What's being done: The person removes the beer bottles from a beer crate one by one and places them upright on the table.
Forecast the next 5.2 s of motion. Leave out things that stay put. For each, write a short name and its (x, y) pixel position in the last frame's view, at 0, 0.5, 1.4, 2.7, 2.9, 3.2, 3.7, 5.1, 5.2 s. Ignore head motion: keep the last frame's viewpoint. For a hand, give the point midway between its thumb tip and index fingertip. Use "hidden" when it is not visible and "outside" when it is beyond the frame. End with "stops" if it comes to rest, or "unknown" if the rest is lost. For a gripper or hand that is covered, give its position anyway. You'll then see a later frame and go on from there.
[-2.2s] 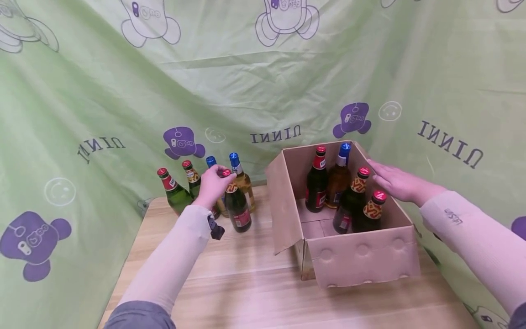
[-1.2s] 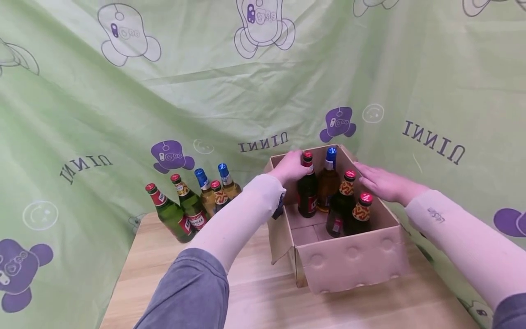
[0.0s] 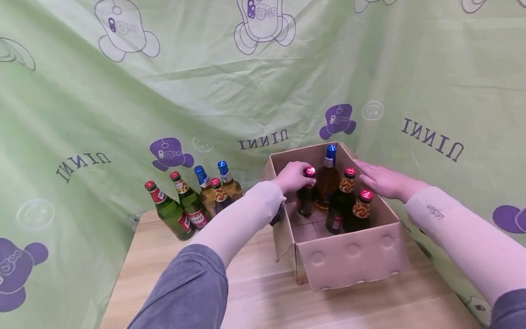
green beer bottle with red neck label: (306, 196) (306, 197) (232, 173) (191, 226) (193, 222) (195, 218) (195, 218) (177, 217) (177, 217)
left hand: (315, 179) (313, 158) (248, 115) (187, 197) (190, 195) (192, 192) (193, 191) (289, 149) (306, 150)

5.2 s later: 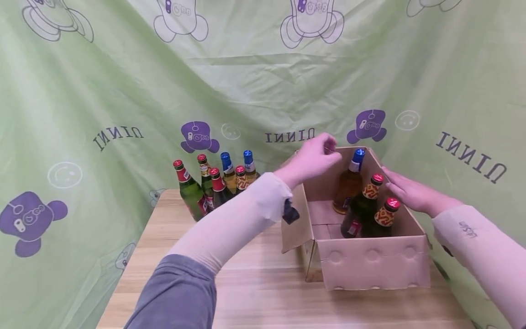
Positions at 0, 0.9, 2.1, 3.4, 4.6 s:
green beer bottle with orange neck label: (381, 221) (381, 221) (368, 209) (212, 206) (197, 215)
left hand: (341, 150) (390, 205) (388, 185) (203, 171) (187, 187)

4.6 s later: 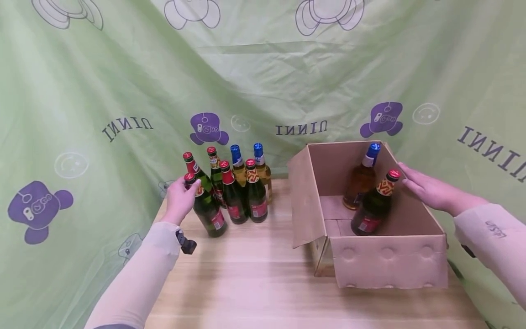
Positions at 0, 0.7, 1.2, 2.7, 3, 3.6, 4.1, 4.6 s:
left hand: (196, 181) (203, 176) (203, 175) (398, 179) (394, 180) (393, 180) (393, 181) (389, 183)

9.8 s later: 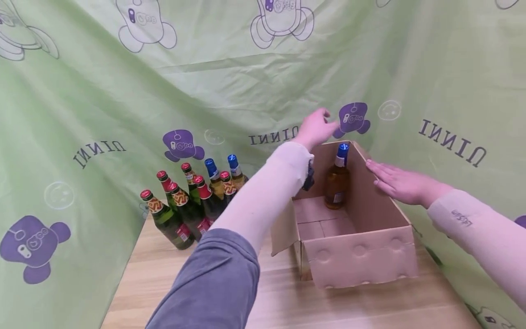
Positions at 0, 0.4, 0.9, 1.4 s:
left hand: (336, 119) (358, 147) (351, 168) (341, 146)

